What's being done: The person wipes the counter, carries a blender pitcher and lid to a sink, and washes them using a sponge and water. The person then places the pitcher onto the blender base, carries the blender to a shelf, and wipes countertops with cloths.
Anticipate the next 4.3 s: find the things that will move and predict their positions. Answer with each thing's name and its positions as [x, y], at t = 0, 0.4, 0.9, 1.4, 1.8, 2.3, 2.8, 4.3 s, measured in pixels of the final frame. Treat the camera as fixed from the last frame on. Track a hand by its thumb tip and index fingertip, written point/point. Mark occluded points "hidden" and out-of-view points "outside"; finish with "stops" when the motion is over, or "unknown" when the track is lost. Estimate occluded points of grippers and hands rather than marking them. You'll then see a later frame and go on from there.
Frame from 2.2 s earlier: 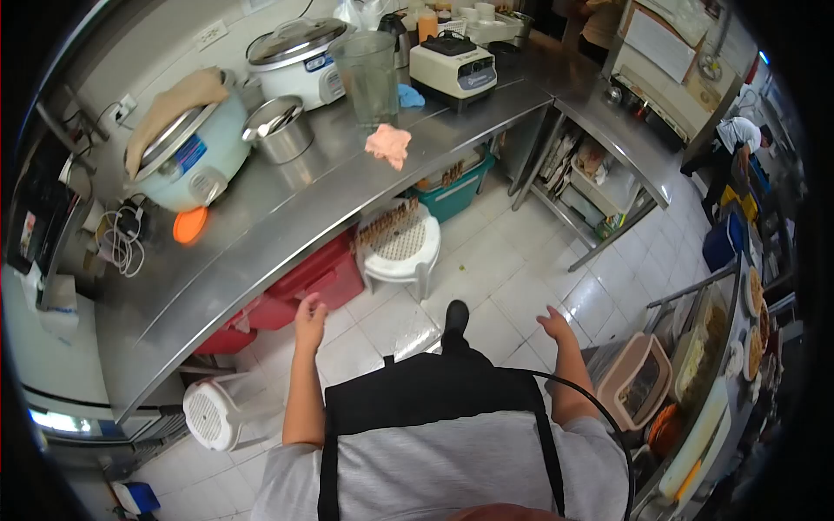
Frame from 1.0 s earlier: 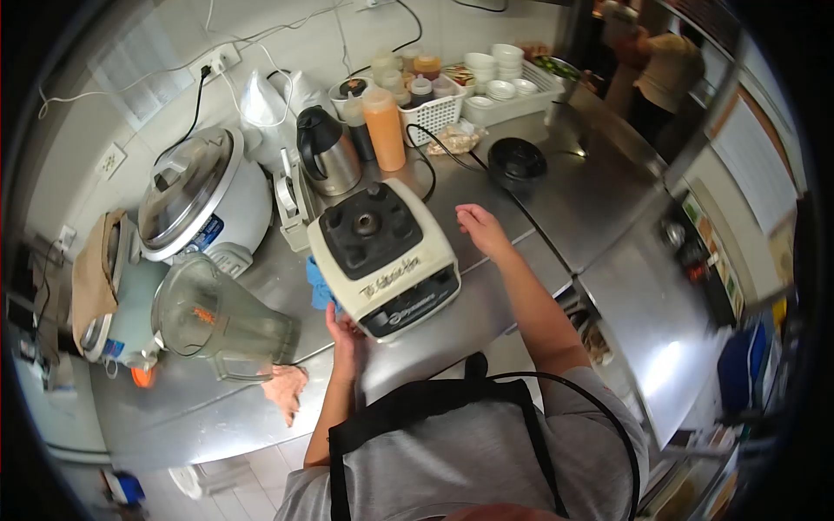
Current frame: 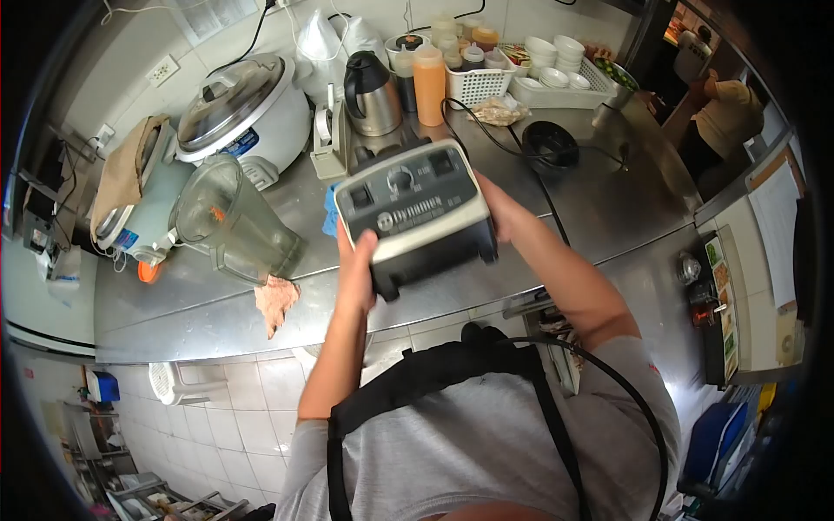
cream and black blender base: [414, 212] [409, 175] [405, 164] [403, 151] [406, 154] stops
left hand: [372, 235]/[351, 209] [358, 145]/[371, 154] [396, 193]/[347, 160] [369, 148]/[339, 140] [377, 162]/[345, 143] [390, 197]/[350, 175] [399, 210]/[350, 178] [392, 208]/[354, 184]
right hand: [470, 169]/[443, 193] [458, 146]/[451, 188] [464, 188]/[451, 175] [476, 196]/[481, 196] [501, 198]/[501, 207] [433, 176]/[429, 183] [401, 192]/[427, 183] [434, 184]/[448, 178]

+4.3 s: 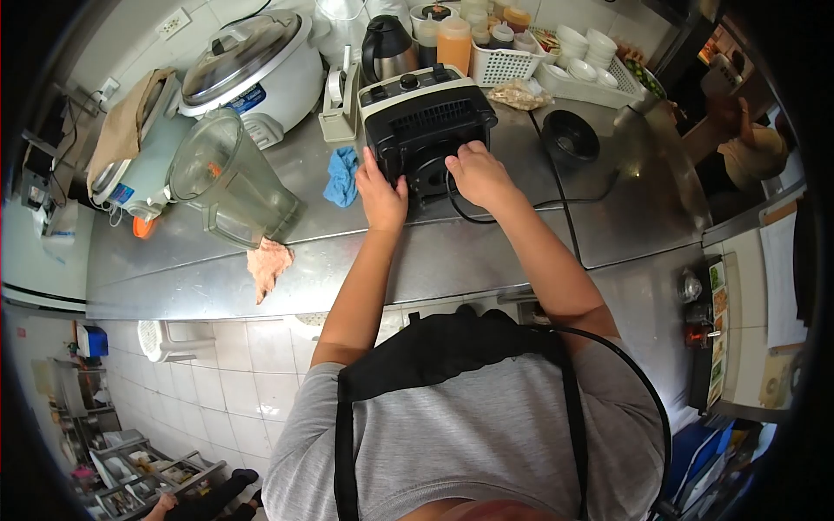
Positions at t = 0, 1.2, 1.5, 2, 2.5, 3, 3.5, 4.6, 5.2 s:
left hand: [400, 179]/[362, 150] [402, 178]/[368, 155] [403, 174]/[366, 153] [403, 178]/[368, 155] [402, 177]/[365, 152] [408, 166]/[368, 149] [403, 167]/[365, 150] [402, 176]/[365, 133] [404, 180]/[370, 135]
right hand: [448, 160]/[463, 155] [501, 213]/[503, 219] [495, 174]/[486, 185] [459, 170]/[461, 169] [442, 144]/[459, 146] [446, 145]/[456, 146] [399, 227]/[409, 213] [434, 204]/[447, 196] [439, 205]/[456, 208]

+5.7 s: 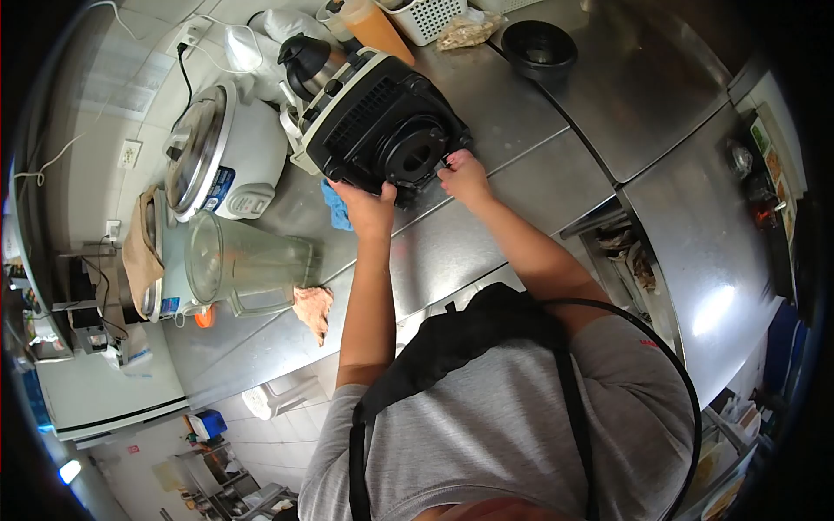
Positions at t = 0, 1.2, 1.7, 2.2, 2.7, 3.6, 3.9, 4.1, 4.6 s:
cream and black blender base: [384, 124] [377, 102] [371, 95] [368, 100] [420, 128] [440, 158] stops
clear blender pitcher: [248, 260] [248, 260] [248, 260] [248, 260] [248, 260] [248, 260] [248, 260] [248, 260] [199, 280]
black round blender lid: [538, 49] [538, 49] [538, 49] [538, 49] [538, 49] [538, 49] [533, 50] [531, 48] outside
left hand: [388, 184]/[330, 166] [387, 172]/[340, 161] [399, 174]/[359, 177] [365, 177]/[407, 136] [373, 165]/[403, 147] [373, 189]/[384, 185] [301, 250]/[270, 260] [233, 306]/[220, 331] [205, 331]/[212, 331]
right hand: [437, 173]/[449, 160] [439, 151]/[451, 98] [402, 10]/outside [350, 80]/[369, 55] [466, 146]/[492, 62] [557, 112]/[552, 92] [550, 44]/[550, 59] [549, 47]/[539, 53] outside

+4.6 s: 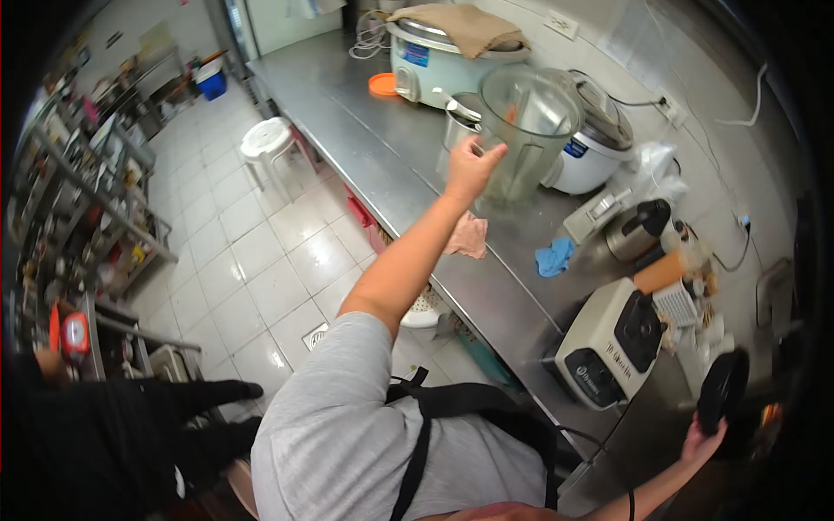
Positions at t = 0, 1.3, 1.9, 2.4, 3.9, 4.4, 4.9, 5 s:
clear blender pitcher: [524, 134] [407, 122] [406, 117] [407, 117] [408, 121] [408, 118] [401, 120] [401, 120]
black round blender lid: [722, 389] [409, 81] [399, 84] [400, 83] [421, 80] [420, 81] [394, 90] [391, 91]
blue cloth: [554, 257] [584, 249] [573, 211] [540, 214] [512, 298] [513, 276] [579, 209] [576, 211]
peach cloth: [467, 236] [467, 236] [467, 236] [467, 236] [504, 275] [531, 253] [559, 192] [561, 193]
left hand: [503, 149]/[491, 150] [382, 118]/[375, 125] [378, 121]/[372, 123] [380, 120]/[372, 123] [382, 111]/[373, 118] [378, 110]/[369, 117] [365, 116]/[358, 110] [367, 114]/[361, 109]
right hand: [724, 417]/[717, 406] [591, 251]/[597, 247] [564, 192]/[572, 190] [537, 222]/[536, 212] [492, 287]/[507, 276] [527, 267]/[543, 263] [563, 196]/[572, 191] [563, 198]/[574, 196]

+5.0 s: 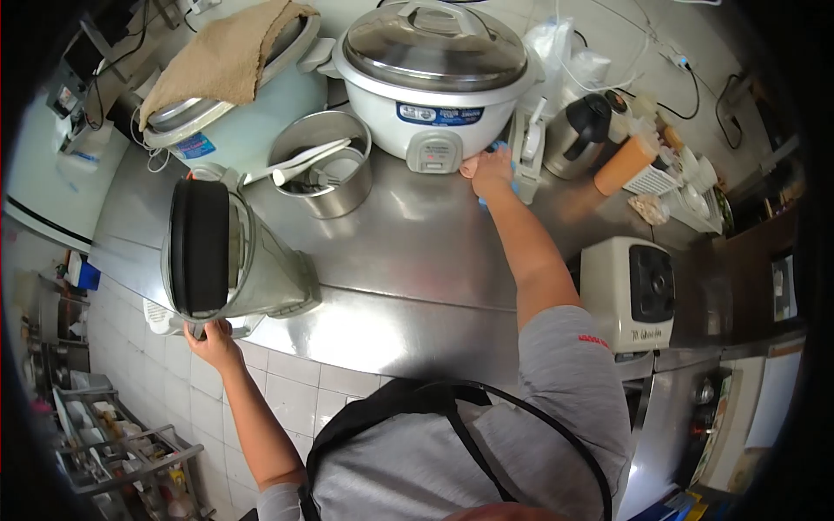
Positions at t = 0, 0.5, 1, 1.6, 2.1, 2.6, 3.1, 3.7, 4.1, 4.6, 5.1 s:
clear blender pitcher: [241, 260] [235, 251] [128, 364] [130, 449] [97, 401] [72, 355] [69, 298] [124, 280] [207, 305] [331, 268] [445, 238]
black round blender lid: [201, 247] [208, 211] [81, 351] [100, 452] [73, 407] [59, 352] [59, 279] [103, 250] [184, 267] [312, 231] [433, 184]
blue cloth: [502, 173] [394, 251] [392, 286] [171, 338] [188, 295] [157, 265] [219, 285] [305, 331] [386, 365] [476, 333] [552, 298]
peach cloth: [473, 165] [360, 268] [392, 234] [151, 310] [171, 263] [140, 236] [198, 248] [274, 327] [401, 336] [546, 350] [553, 272]
left hand: [207, 312]/[197, 307] [209, 299]/[202, 304] [122, 416]/[124, 418] [135, 491]/[135, 491] [97, 442]/[100, 446] [74, 389]/[76, 394] [71, 322]/[71, 324] [103, 298]/[104, 302] [163, 320]/[165, 326] [255, 300]/[262, 293] [367, 265]/[362, 270]
right hand: [478, 167]/[486, 153] [372, 275]/[361, 261] [391, 247]/[400, 227] [159, 312]/[156, 304] [174, 277]/[176, 265] [147, 257]/[144, 244] [210, 260]/[211, 247] [280, 350]/[284, 343] [392, 348]/[402, 334] [543, 349]/[544, 345] [539, 295]/[543, 283]

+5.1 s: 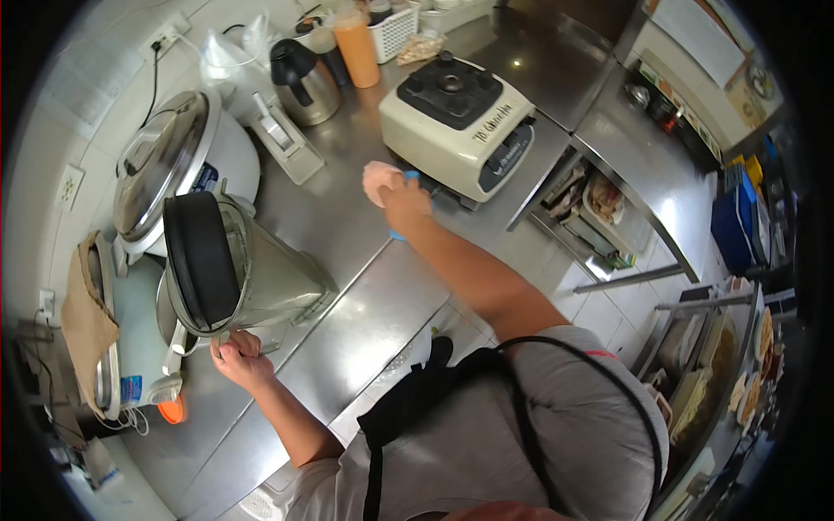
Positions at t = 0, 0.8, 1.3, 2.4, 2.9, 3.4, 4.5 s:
clear blender pitcher: [248, 274] [311, 236] [304, 220] [286, 209] [310, 187] [363, 158] [350, 197]
black round blender lid: [201, 259] [236, 210] [226, 199] [211, 207] [245, 144] [296, 97] [298, 120]
blue cloth: [405, 195] [495, 155] [537, 139] [477, 66] [601, 126] [693, 205] hidden
peach cloth: [379, 181] [504, 211] [507, 127] [470, 42] [602, 113] [703, 187] [712, 205]
left hand: [220, 346]/[235, 349] [273, 295]/[293, 308] [274, 278]/[296, 295] [266, 262]/[286, 267] [286, 222]/[292, 228] [372, 186]/[378, 186] [381, 261]/[366, 290]
right hand: [393, 207]/[386, 196] [526, 212]/[512, 207] [529, 136]/[519, 128] [472, 54]/[466, 52] [606, 129]/[605, 122] [700, 196]/[700, 184] [708, 200]/[709, 198]

